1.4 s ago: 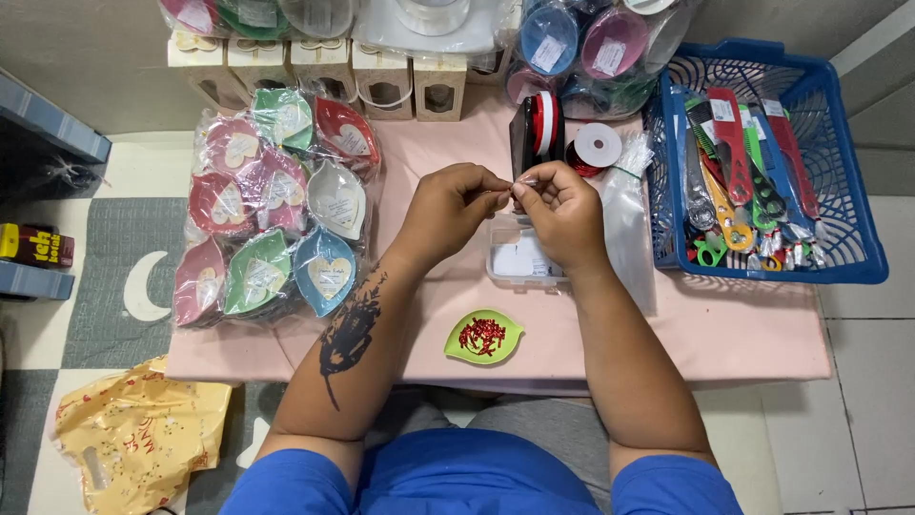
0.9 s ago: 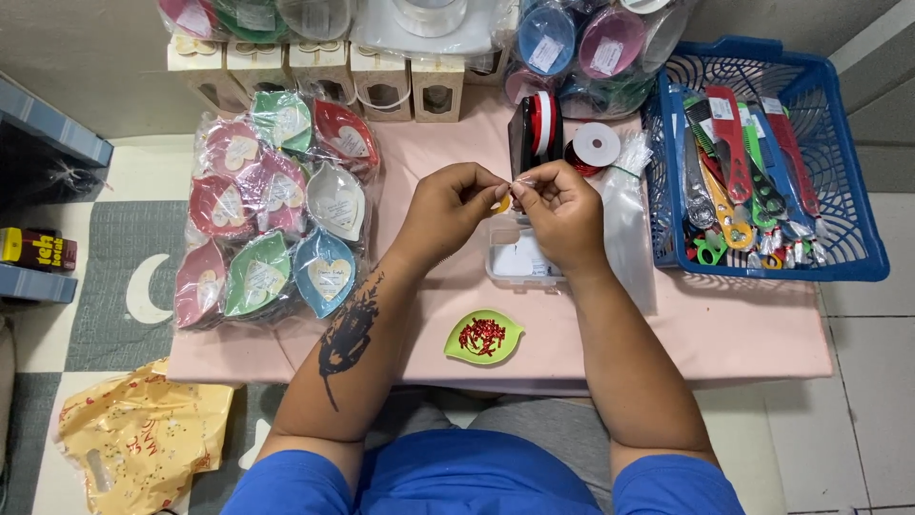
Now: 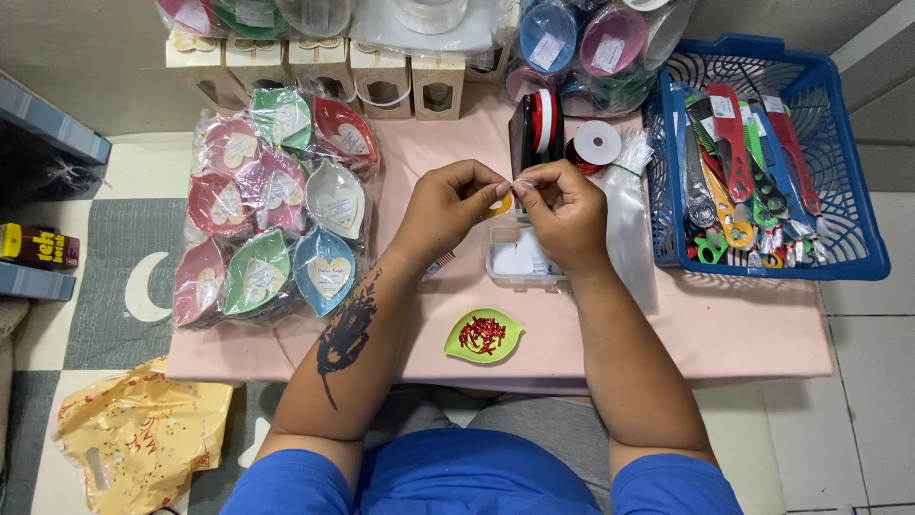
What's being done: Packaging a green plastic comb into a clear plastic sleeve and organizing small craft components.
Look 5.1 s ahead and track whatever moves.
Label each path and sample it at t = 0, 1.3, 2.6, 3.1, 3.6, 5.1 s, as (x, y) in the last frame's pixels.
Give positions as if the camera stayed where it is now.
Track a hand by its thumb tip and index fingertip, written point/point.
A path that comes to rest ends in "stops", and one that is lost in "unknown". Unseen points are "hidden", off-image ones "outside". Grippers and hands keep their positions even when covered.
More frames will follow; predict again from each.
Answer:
orange comb in clear sleeve: (500, 205) (484, 196) (491, 211) (475, 210) (393, 251) (389, 250)
right hand: (520, 183)/(525, 179) (516, 192)/(525, 167) (514, 207)/(518, 194) (518, 196)/(519, 188) (533, 185)/(530, 179) (515, 191)/(515, 192)

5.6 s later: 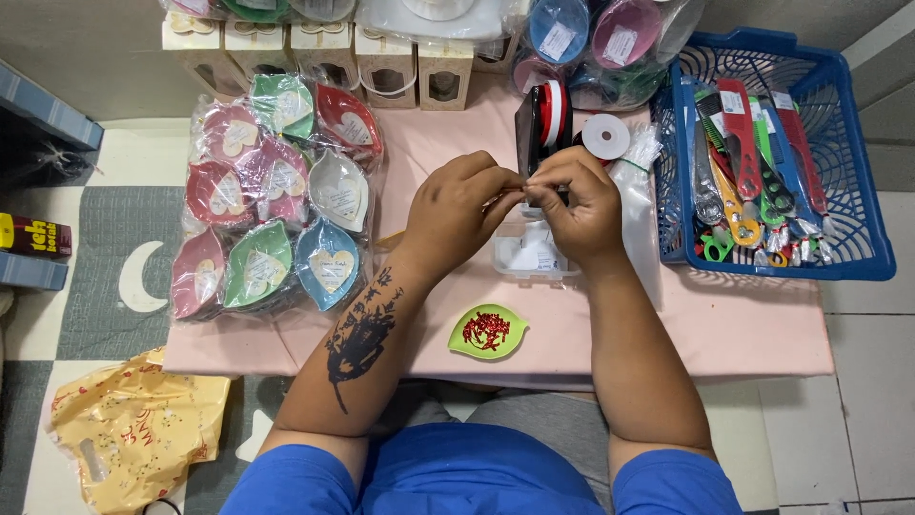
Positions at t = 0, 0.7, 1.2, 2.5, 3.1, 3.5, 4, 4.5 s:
orange comb in clear sleeve: (392, 240) (538, 153) (522, 159) (691, 94) (697, 147) stops
left hand: (517, 192)/(517, 186) (472, 168)/(481, 166) (494, 156)/(490, 137) (477, 153)/(495, 167) (477, 154)/(492, 171) (482, 155)/(496, 172) (492, 161)/(501, 176) (600, 248)/(599, 245)
right hand: (529, 182)/(531, 181) (634, 141)/(634, 134) (558, 161)/(544, 149) (739, 166)/(718, 145) (546, 286)/(541, 262) (531, 304)/(530, 290) (615, 274)/(637, 247) (655, 274)/(656, 253)

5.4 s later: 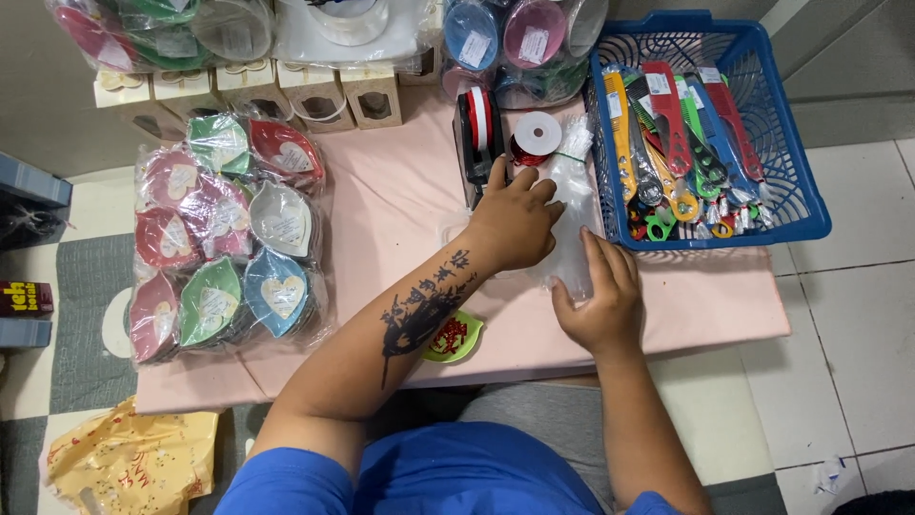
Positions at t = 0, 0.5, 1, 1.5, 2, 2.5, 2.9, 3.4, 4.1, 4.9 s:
green plastic comb: (659, 222) (659, 222) (659, 222) (659, 222) (659, 222) (659, 222) hidden hidden hidden (664, 182)
clear plastic sleeve: hidden (573, 216) (570, 239) (549, 236) (484, 244) (461, 221) (431, 206) (426, 204) (429, 203) (433, 199)
left hand: (543, 232)/(555, 213) (547, 234)/(552, 214) (553, 227)/(549, 211) (531, 225)/(534, 240) (418, 189)/(456, 206) (483, 226)/(495, 212) (447, 197)/(458, 193) (444, 191)/(451, 189) (445, 192)/(453, 187) (451, 200)/(458, 198)
right hand: (558, 277)/(581, 232) (563, 263)/(561, 264) (556, 280)/(549, 279) (597, 297)/(599, 251) (557, 237)/(567, 237) (506, 231)/(519, 235) (653, 190)/(650, 185) (633, 225)/(629, 213) (637, 228)/(644, 225) (656, 200)/(652, 178)

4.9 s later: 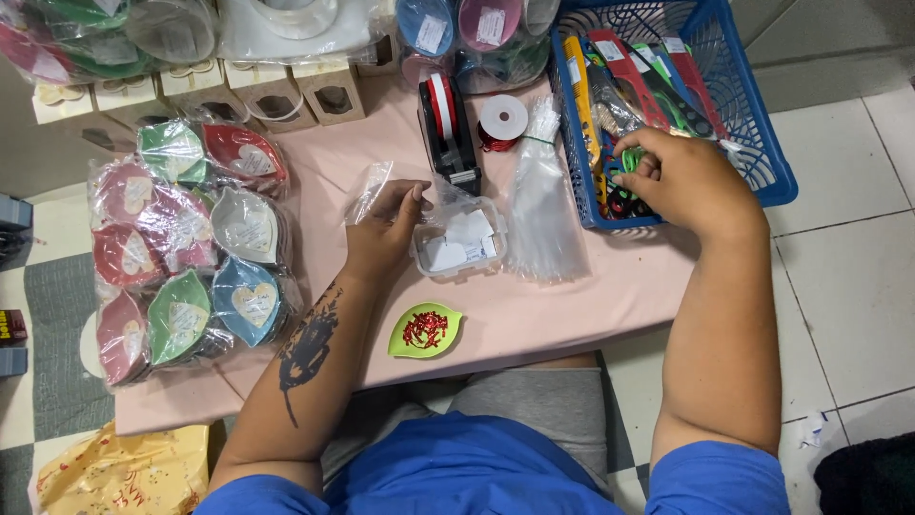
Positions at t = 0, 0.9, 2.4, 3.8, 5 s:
green plastic comb: (631, 159) (667, 77) (426, 128) (390, 169) (364, 172)
clear plastic sleeve: (400, 193) (391, 187) (334, 147) (407, 182) (413, 172)
left hand: (418, 193)/(426, 190) (395, 180)/(408, 175) (338, 151)/(333, 154) (362, 162)/(384, 156) (384, 169)/(391, 148)
right hand: (623, 177)/(618, 155) (746, 99)/(748, 115) (506, 135)/(498, 131) (464, 153)/(450, 151) (455, 159)/(458, 151)

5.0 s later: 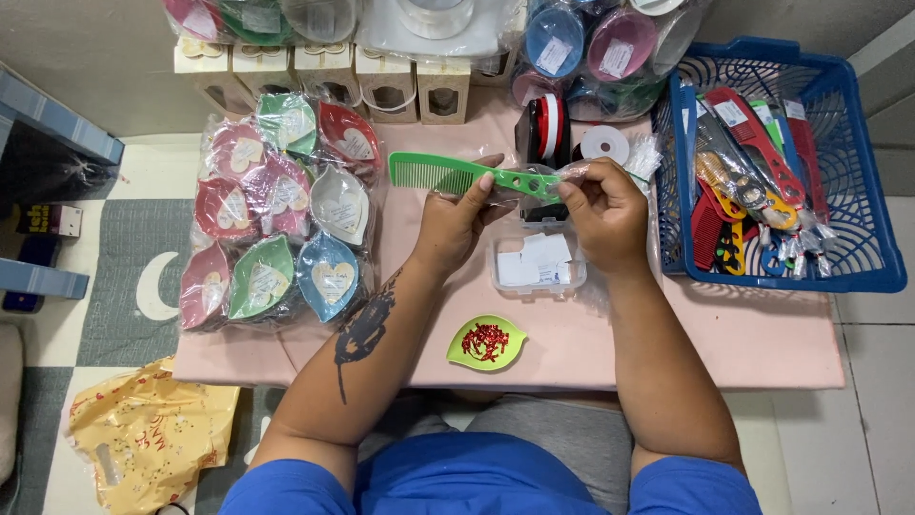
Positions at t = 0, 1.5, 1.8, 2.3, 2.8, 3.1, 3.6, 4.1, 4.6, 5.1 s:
green plastic comb: (475, 177) (413, 164) (393, 165) (419, 164) (414, 165) (420, 166) (421, 164) (406, 168) stops
clear plastic sleeve: (515, 186) (431, 158) (409, 157) (438, 158) (435, 161) (440, 161) (440, 158) (427, 162) stops
green leaf dish of red ties: (486, 343) (483, 333) (501, 273) (547, 272) (557, 259) (562, 253) stops
clear plastic box of labels: (535, 262) (535, 262) (535, 262) (512, 261) (488, 268) stops
black tape dispenser: (545, 152) (545, 152) (545, 152) (545, 152) (545, 152) (545, 152) (545, 152) (543, 161) (532, 158) (507, 141)
left hand: (487, 178)/(494, 159) (419, 156)/(427, 139) (393, 156)/(401, 133) (421, 158)/(428, 147) (422, 154)/(432, 144) (427, 156)/(437, 147) (429, 156)/(439, 145) (411, 155)/(418, 146) stops
right hand: (562, 181)/(568, 175) (489, 304)/(497, 301) (522, 252)/(528, 251) (571, 259)/(574, 263) (584, 250)/(587, 249) (584, 240)/(591, 241) (578, 223)/(578, 207) (531, 219)/(574, 189) (525, 213)/(565, 187) (496, 193)/(537, 179)

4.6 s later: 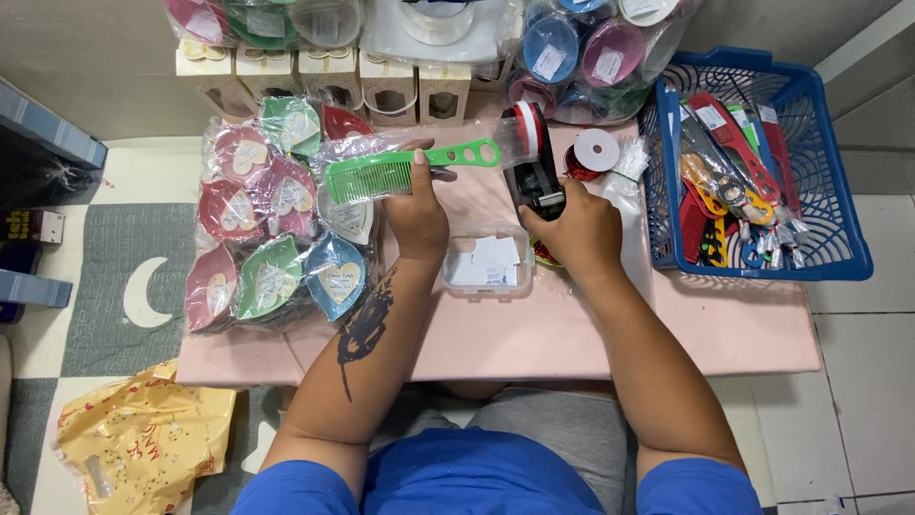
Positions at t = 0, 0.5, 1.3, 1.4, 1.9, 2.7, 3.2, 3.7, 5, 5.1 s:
green plastic comb: (410, 167) (411, 168) (481, 173) (480, 171) (498, 164) (506, 154) (493, 169) (495, 165) (482, 162) (483, 164)
clear plastic sleeve: (429, 162) (429, 162) (496, 172) (497, 170) (512, 164) (520, 153) (509, 168) (511, 164) (501, 159) (503, 162)
black tape dispenser: (530, 159) (507, 143) stops
wrapped pack of leaf dishes: (283, 215) (283, 215) (283, 215) (283, 215) (283, 215) (261, 210) (251, 209) stops
left hand: (415, 153)/(423, 148) (416, 157)/(427, 152) (441, 157)/(452, 146) (441, 155)/(451, 143) (436, 157)/(416, 133) (348, 247)/(356, 204) (453, 179)/(424, 120) (434, 149)/(434, 148) (417, 147)/(420, 145) (419, 148)/(422, 146)
right hand: (524, 212)/(562, 187) (497, 193)/(535, 179) (580, 164)/(585, 128) (575, 180)/(582, 125) (581, 151)/(580, 146) (592, 144)/(590, 141) (580, 151)/(576, 151) (589, 150)/(577, 145) (486, 261)/(478, 256) (487, 259)/(480, 255)

